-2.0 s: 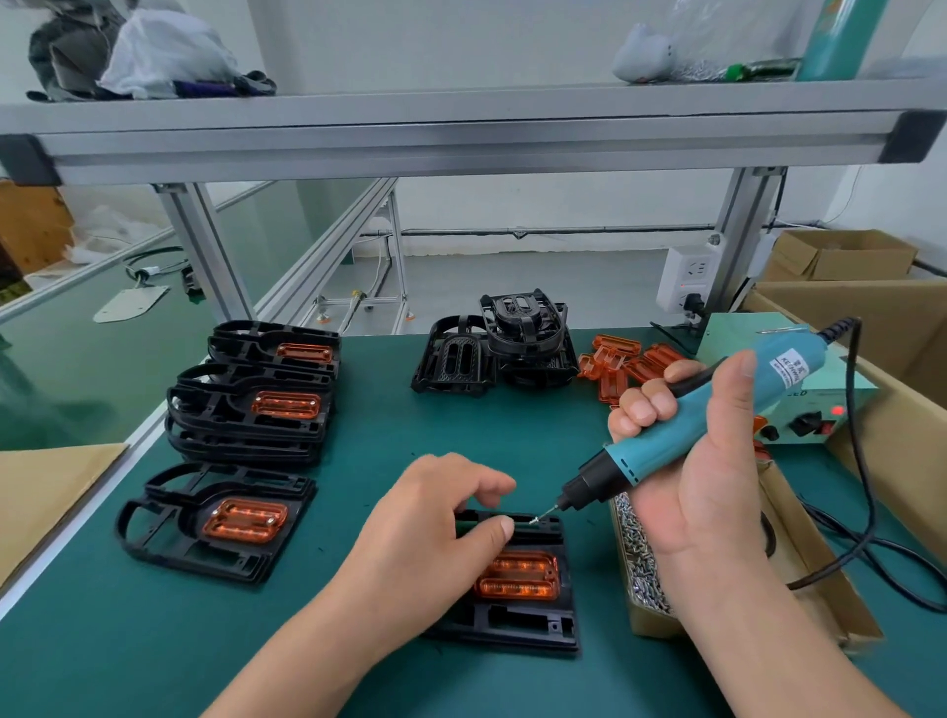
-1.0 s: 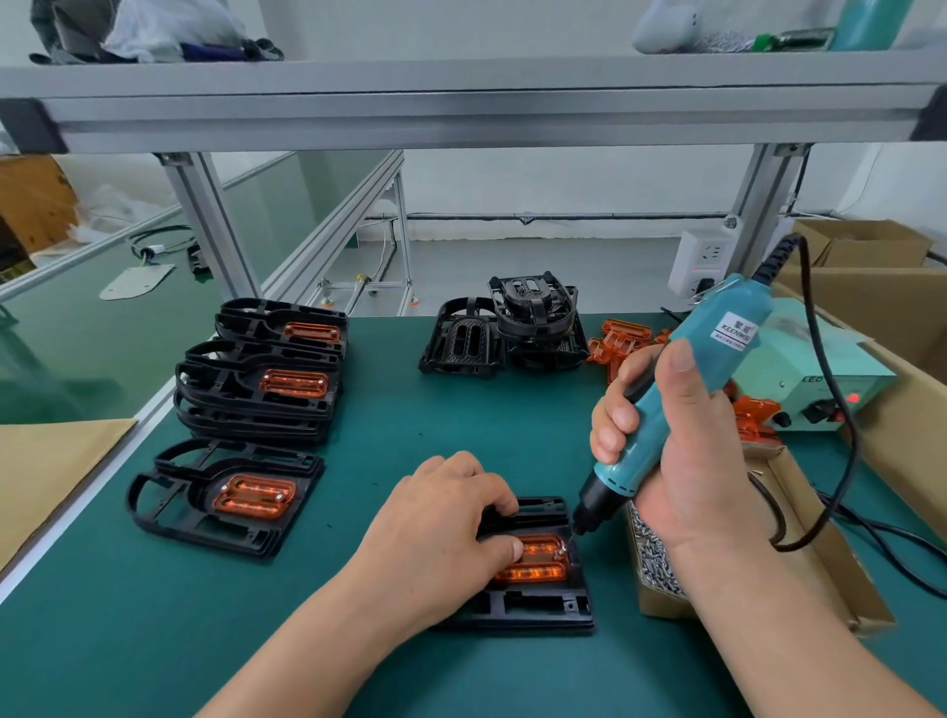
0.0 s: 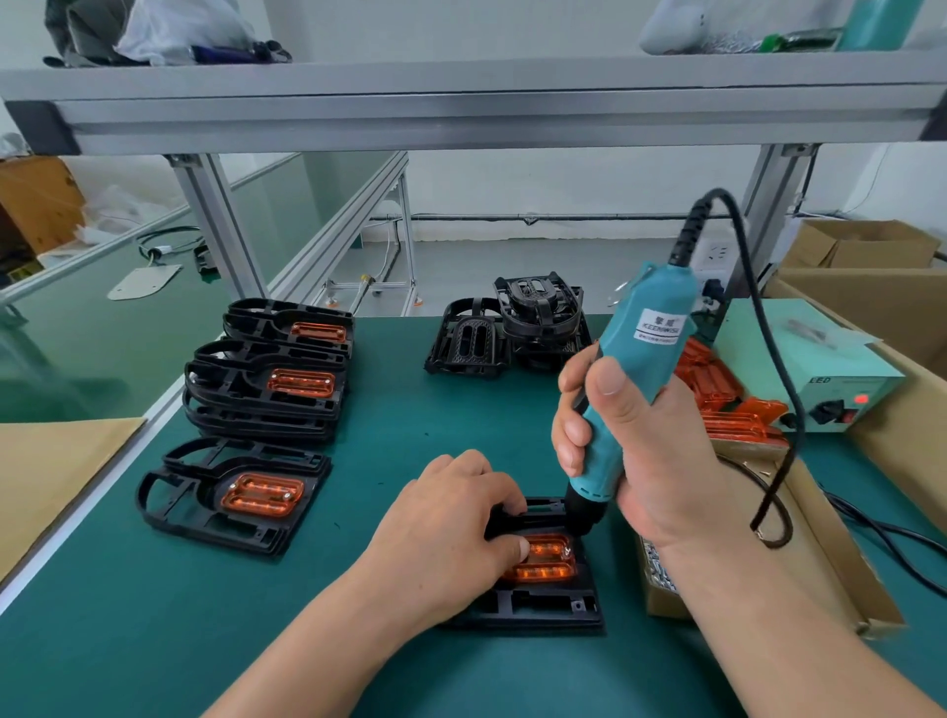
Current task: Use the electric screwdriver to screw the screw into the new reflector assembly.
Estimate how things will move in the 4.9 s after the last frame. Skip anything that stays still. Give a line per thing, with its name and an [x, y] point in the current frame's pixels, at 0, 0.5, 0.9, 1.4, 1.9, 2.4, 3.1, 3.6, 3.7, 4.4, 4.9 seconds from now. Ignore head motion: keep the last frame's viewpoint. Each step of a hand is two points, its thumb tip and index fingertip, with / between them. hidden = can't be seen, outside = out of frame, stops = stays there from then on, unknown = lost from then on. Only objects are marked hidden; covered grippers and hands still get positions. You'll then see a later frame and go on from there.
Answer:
teal electric screwdriver: [630, 379] [615, 379] [598, 394] [615, 388] [679, 352] [720, 399] [737, 398] [825, 388] [824, 394] [810, 406] [807, 401]
left hand: [531, 533]/[522, 500] [531, 531]/[522, 501] [532, 534]/[522, 505] [532, 532]/[524, 503] [530, 533]/[521, 503] [486, 505]/[476, 492] [493, 505]/[484, 492] [597, 512]/[594, 518] [662, 547]/[657, 548] [670, 538]/[678, 538] [702, 537]/[685, 539]
right hand: [594, 366]/[568, 391] [551, 381]/[566, 410] [525, 417]/[548, 435] [556, 384]/[554, 412] [609, 335]/[592, 364] [731, 337]/[690, 365] [761, 334]/[708, 362] [871, 330]/[811, 352] [871, 333]/[812, 355] [851, 345]/[804, 372] [844, 341]/[797, 368]

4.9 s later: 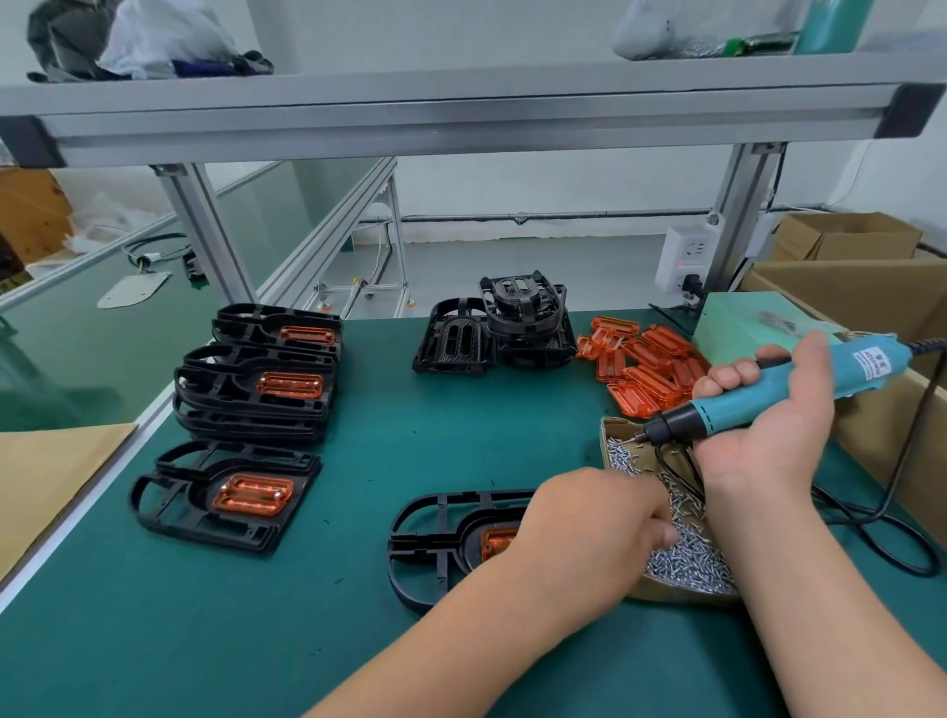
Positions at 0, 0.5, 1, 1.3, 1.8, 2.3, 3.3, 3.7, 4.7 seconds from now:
teal electric screwdriver: [772, 389] [749, 385] [681, 401] [690, 396] [669, 392] [652, 396] [572, 388] [499, 376] [513, 378]
small silver screw: hidden hidden [530, 508] [529, 509] [524, 514] [508, 525] [466, 550] [462, 551] hidden
left hand: [675, 522]/[661, 524] [559, 485]/[583, 471] [518, 504]/[531, 479] [520, 509]/[533, 485] [512, 513]/[528, 488] [476, 479]/[492, 448] [463, 501]/[472, 498] stops
right hand: [805, 331]/[763, 358] [779, 322]/[732, 347] [708, 331]/[655, 361] [712, 331]/[661, 360] [694, 334]/[635, 360] [674, 337]/[619, 365] [545, 364]/[526, 383] [445, 382]/[453, 409] [455, 384]/[462, 407]

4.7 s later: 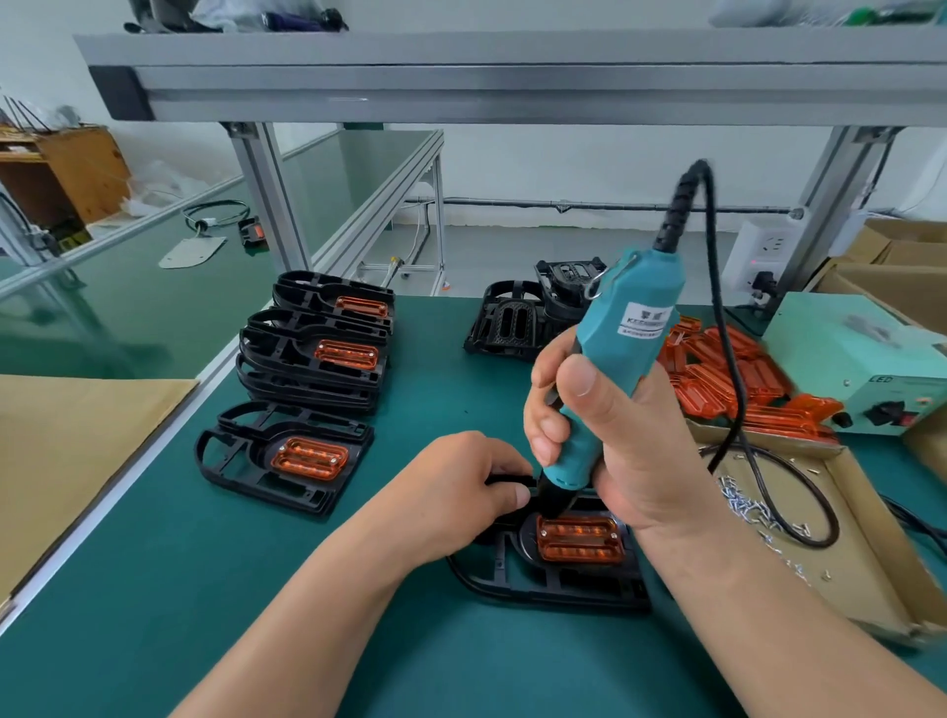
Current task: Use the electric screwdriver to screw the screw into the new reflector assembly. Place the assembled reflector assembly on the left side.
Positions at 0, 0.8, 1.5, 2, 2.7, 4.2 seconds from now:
teal electric screwdriver: [613, 360] [774, 387] [769, 395] [768, 394] [766, 395] [769, 403]
black base with orange reflector: [549, 543] [546, 546] [323, 432] [269, 457] [270, 443] [276, 437]
left hand: [526, 488]/[535, 487] [588, 621]/[574, 479] [354, 492]/[373, 373] [290, 496]/[320, 395] [264, 482]/[326, 445] [529, 307]/[535, 314]
right hand: [557, 361]/[545, 388] [810, 319]/[750, 352] [801, 323]/[746, 360] [802, 322]/[750, 359] [799, 324]/[746, 360] [799, 334]/[750, 367]

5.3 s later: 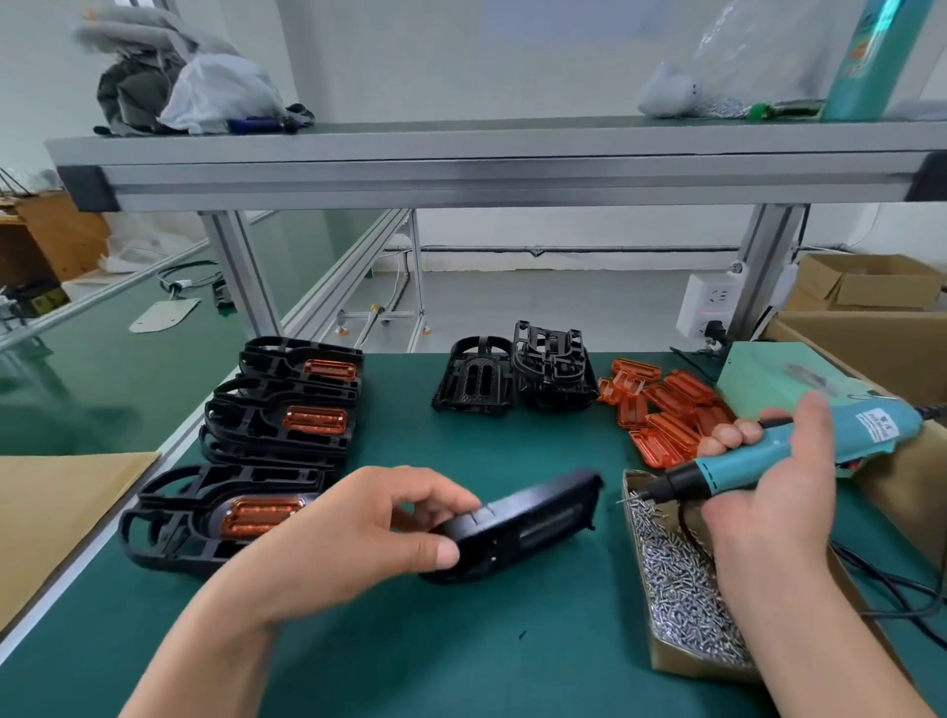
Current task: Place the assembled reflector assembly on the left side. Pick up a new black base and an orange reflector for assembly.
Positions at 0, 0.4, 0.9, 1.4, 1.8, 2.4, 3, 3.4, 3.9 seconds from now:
teal electric screwdriver: [784, 452] [778, 454] [767, 452] [741, 449] [728, 453] stops
black plastic base: [506, 527] [503, 597] [504, 605] [503, 609] [509, 619] stops
orange reflector: hidden hidden hidden hidden hidden hidden [648, 430] [610, 437] [500, 525]
left hand: [455, 554]/[481, 512] [459, 658]/[477, 633] [497, 593]/[511, 551] [497, 594]/[511, 517] [522, 559]/[521, 496] [611, 430]/[610, 406] [646, 439]/[630, 449] [581, 422]/[588, 426] [488, 495]/[497, 490]
right hand: [806, 391]/[769, 418] [798, 389]/[760, 418] [784, 389]/[746, 418] [757, 383]/[719, 414] [744, 387]/[705, 416] [737, 391]/[704, 423] [748, 398]/[712, 425] [752, 396]/[718, 425] [741, 394]/[712, 427]

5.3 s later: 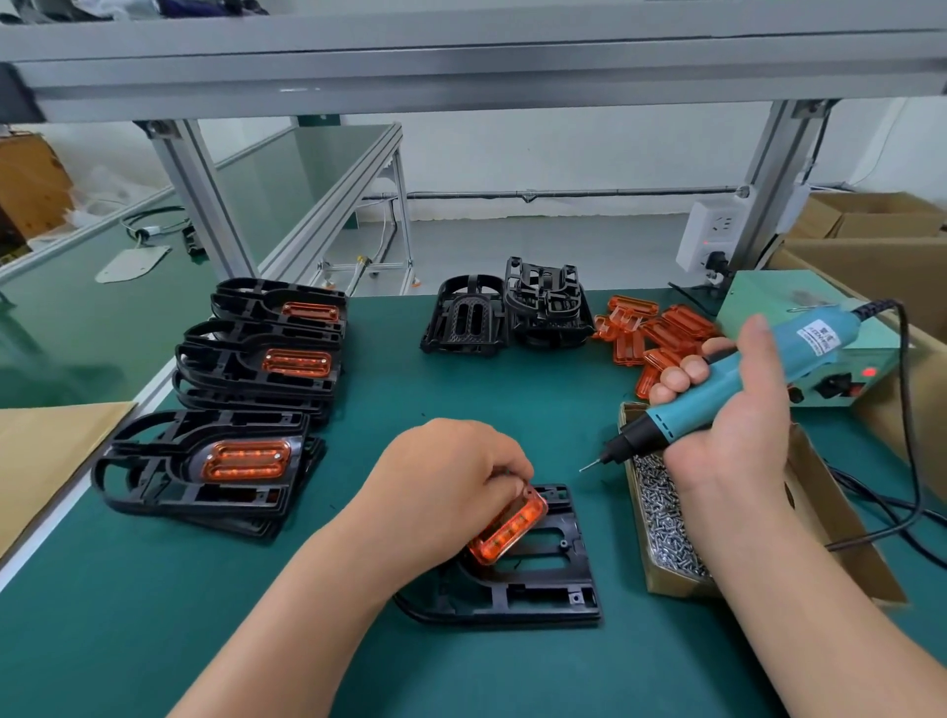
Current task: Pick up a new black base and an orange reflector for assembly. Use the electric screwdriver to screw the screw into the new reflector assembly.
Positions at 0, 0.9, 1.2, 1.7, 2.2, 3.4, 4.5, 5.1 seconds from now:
teal electric screwdriver: [731, 383] [734, 385] [752, 378] [837, 365] [837, 388] [829, 390] [750, 376] [752, 378]
orange reflector: [509, 527] [529, 548] [532, 548] [528, 553] hidden [528, 555] stops
left hand: [515, 470]/[531, 471] [518, 522]/[530, 512] [527, 544]/[536, 535] [553, 516]/[548, 503] [702, 547]/[671, 533] [607, 428]/[605, 435] [537, 471]/[540, 457] [545, 478]/[543, 465]
right hand: [745, 316]/[710, 353] [745, 317]/[712, 351] [772, 314]/[737, 347] [866, 299]/[816, 335] [870, 319]/[822, 354] [852, 321]/[806, 355] [775, 305]/[726, 337] [789, 303]/[727, 334]

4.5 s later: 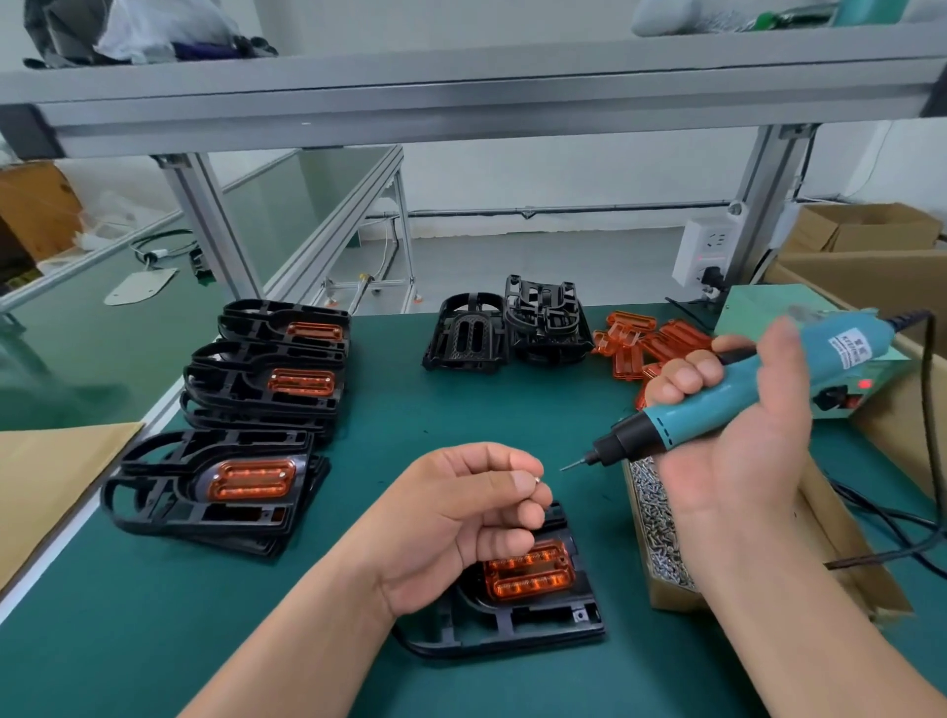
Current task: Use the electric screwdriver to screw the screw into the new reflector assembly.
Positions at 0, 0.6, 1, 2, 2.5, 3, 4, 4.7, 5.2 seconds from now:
teal electric screwdriver: [743, 391] [744, 393] [738, 394] [710, 388] [675, 387] [650, 384] [602, 387] [714, 385] [745, 385]
small silver screw: [537, 480] [541, 486] [542, 489] [556, 519] [561, 558] [559, 561] hidden [559, 561] hidden
left hand: [537, 487]/[541, 473] [545, 494]/[543, 481] [547, 497]/[545, 482] [493, 475]/[493, 477] [532, 531]/[522, 531] [530, 537]/[523, 532] [530, 535]/[523, 534] [521, 489]/[525, 493] [547, 515]/[553, 503]
right hand: [765, 321]/[718, 353] [777, 320]/[719, 350] [767, 321]/[707, 353] [719, 318]/[674, 355] [643, 340]/[618, 378] [615, 363]/[580, 388] [530, 408]/[545, 430] [733, 321]/[681, 354] [782, 311]/[714, 342]

